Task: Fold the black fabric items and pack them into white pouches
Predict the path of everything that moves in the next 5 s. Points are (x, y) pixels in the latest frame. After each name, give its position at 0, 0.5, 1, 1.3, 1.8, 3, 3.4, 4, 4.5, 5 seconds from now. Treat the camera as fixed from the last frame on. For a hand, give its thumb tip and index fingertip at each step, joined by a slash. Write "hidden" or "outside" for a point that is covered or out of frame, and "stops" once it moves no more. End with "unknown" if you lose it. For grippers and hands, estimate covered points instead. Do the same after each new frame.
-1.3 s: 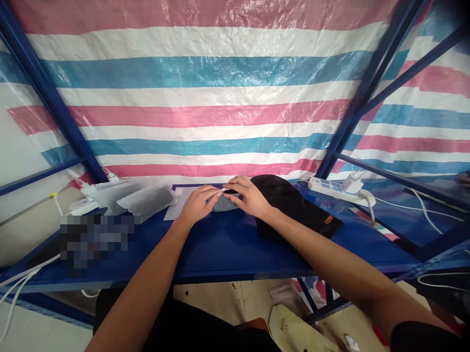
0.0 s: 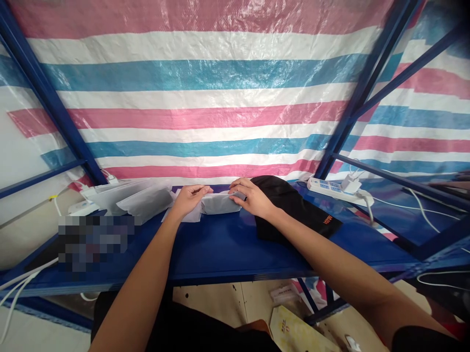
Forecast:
frosted white pouch: (220, 202) (217, 204) (220, 200) (222, 195) (226, 188) (208, 193) (199, 189) (209, 178) (203, 189) (187, 196)
black fabric item: hidden (221, 198) (222, 199) (225, 196) (228, 190) (239, 181) (227, 193) (231, 190) (222, 200) (230, 192)
left hand: (211, 188)/(213, 191) (211, 188)/(210, 190) (215, 184)/(216, 185) (234, 194)/(238, 194) (204, 181)/(207, 172) (197, 177)/(197, 188) (190, 176)/(192, 180) (209, 189)/(207, 190) (195, 184)/(186, 176) (181, 195)/(187, 185)
right hand: (232, 197)/(228, 196) (229, 205)/(226, 207) (229, 201)/(221, 198) (227, 206)/(227, 201) (227, 197)/(227, 189) (238, 181)/(238, 183) (234, 191)/(228, 188) (233, 190)/(234, 183) (225, 201)/(225, 194) (235, 188)/(234, 188)

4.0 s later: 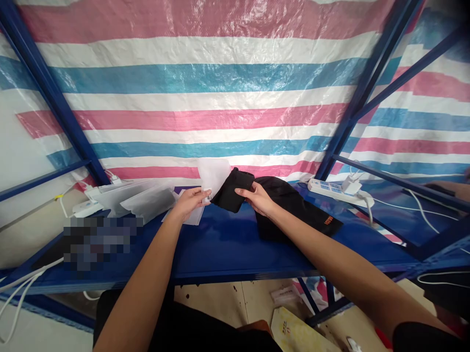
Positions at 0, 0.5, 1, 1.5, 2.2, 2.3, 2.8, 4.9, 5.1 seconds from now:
frosted white pouch: (211, 179) (206, 190) (191, 196) (187, 197) (199, 203) (198, 207) stops
black fabric item: (234, 191) (224, 201) (233, 192) (235, 189) (236, 188) (236, 188) (231, 194) (289, 208) (289, 208)
left hand: (211, 190)/(210, 191) (197, 185)/(189, 176) (184, 196)/(189, 186) (202, 209)/(205, 201) (213, 204)/(213, 202) (215, 204)/(214, 202) (218, 189)/(211, 180) (261, 203)/(259, 191) (222, 197)/(219, 191)
right hand: (235, 190)/(236, 184) (227, 201)/(227, 194) (237, 188)/(236, 189) (239, 186)/(236, 185) (240, 185)/(236, 185) (239, 185)/(236, 186) (248, 175)/(236, 186) unknown

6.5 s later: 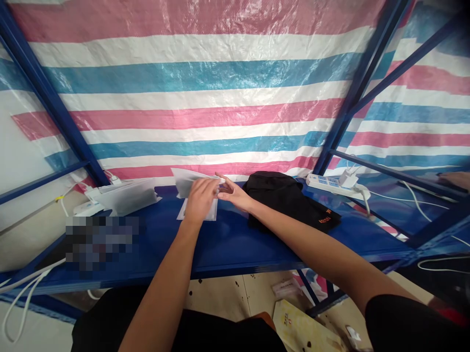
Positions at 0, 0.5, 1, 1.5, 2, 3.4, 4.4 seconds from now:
frosted white pouch: (195, 184) (224, 184) (221, 185) (224, 191) (229, 195) (220, 190) (193, 190)
black fabric item: hidden hidden hidden hidden hidden (237, 189) (242, 181)
left hand: (213, 188)/(220, 181) (211, 182)/(205, 179) (210, 183)/(204, 192) (216, 188)/(216, 186) (227, 196)/(229, 190) (220, 190)/(201, 166) (183, 181)/(184, 186)
right hand: (217, 194)/(215, 177) (237, 187)/(233, 174) (243, 182)/(243, 179) (236, 187)/(235, 185) (225, 192)/(222, 190) (232, 197)/(227, 185) (247, 178)/(249, 179)

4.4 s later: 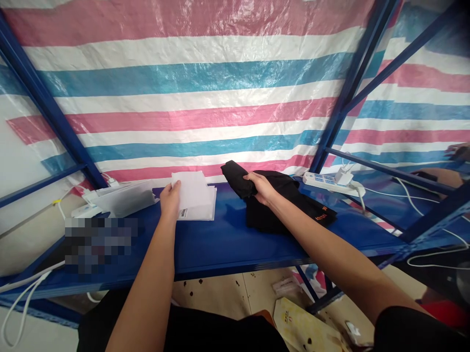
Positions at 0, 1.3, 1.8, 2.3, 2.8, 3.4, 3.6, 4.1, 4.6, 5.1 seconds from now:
frosted white pouch: (191, 191) (195, 203) (195, 203) (195, 203) (195, 203) (195, 203) (195, 203) (200, 201) (198, 204) (195, 204)
black fabric item: (239, 181) (224, 187) (213, 191) (258, 190) (275, 204) (282, 200) stops
left hand: (181, 182)/(182, 187) (212, 187)/(209, 179) (200, 178)/(201, 182) (249, 191)/(242, 184) (252, 207)/(254, 204) (255, 207)/(256, 212) (224, 192)/(223, 192) (197, 196)/(187, 191) (192, 198)/(188, 201) (189, 205)/(185, 193)
right hand: (244, 178)/(246, 179) (244, 170)/(226, 189) (224, 207)/(229, 168) (258, 152)/(258, 156) (249, 180)/(256, 169) (308, 173)/(308, 170) (284, 167)/(284, 162) (209, 218)/(207, 199) (212, 232)/(208, 208) (211, 229)/(205, 202)

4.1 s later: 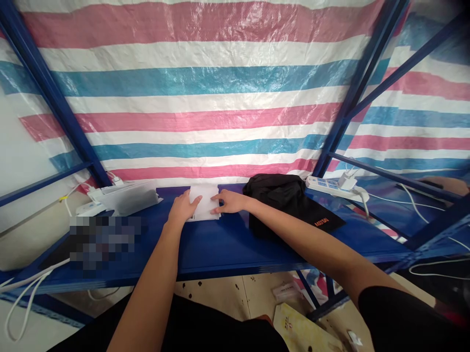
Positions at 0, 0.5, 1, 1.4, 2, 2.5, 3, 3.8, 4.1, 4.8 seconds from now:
frosted white pouch: (203, 201) (202, 204) (198, 203) (197, 204) (186, 202) (172, 204) (166, 201) stops
frosted white pouch: (133, 199) (133, 199) (133, 199) (133, 199) (133, 199) (132, 197) (211, 182) (223, 198) (219, 195) (222, 198)
stack of empty white pouches: (203, 208) (201, 207) (198, 205) (197, 207) (186, 205) (171, 208) (165, 205) stops
left hand: (200, 197)/(190, 191) (195, 199)/(190, 201) (192, 206)/(188, 194) (191, 203)/(192, 200) (187, 195)/(188, 194) (200, 205)/(199, 198) (187, 202)/(188, 197) (211, 194)/(217, 192) (195, 190)/(199, 189) (208, 192)/(212, 191)
right hand: (211, 219)/(210, 200) (214, 233)/(210, 209) (213, 230)/(207, 203) (211, 230)/(209, 209) (190, 222)/(198, 209) (153, 184)/(151, 177) (217, 166)/(223, 168) (237, 194)/(237, 195) (241, 189)/(244, 190) (235, 199)/(232, 198)

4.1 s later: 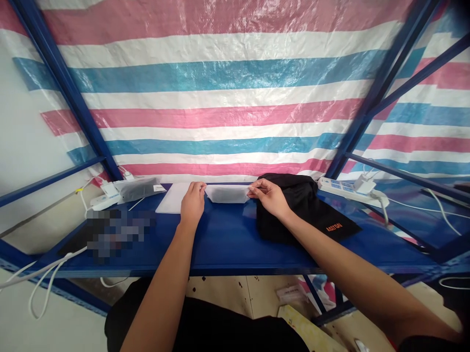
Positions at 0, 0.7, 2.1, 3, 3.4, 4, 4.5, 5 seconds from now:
frosted white pouch: (227, 194) (231, 196) (239, 190) (214, 182) (218, 183) (212, 192) (193, 189) (183, 195)
black fabric item: hidden (235, 194) (238, 192) (244, 183) (249, 177) (235, 192) stops
left hand: (203, 187)/(206, 186) (216, 190)/(220, 189) (222, 192)/(226, 202) (205, 181)/(207, 187) (220, 194)/(218, 194) (191, 178)/(195, 175) (196, 182)/(191, 179) (177, 184)/(171, 182)
right hand: (250, 188)/(252, 189) (243, 198)/(240, 197) (243, 196)/(236, 197) (254, 190)/(243, 187) (254, 188)/(246, 185) (243, 202)/(240, 193) stops

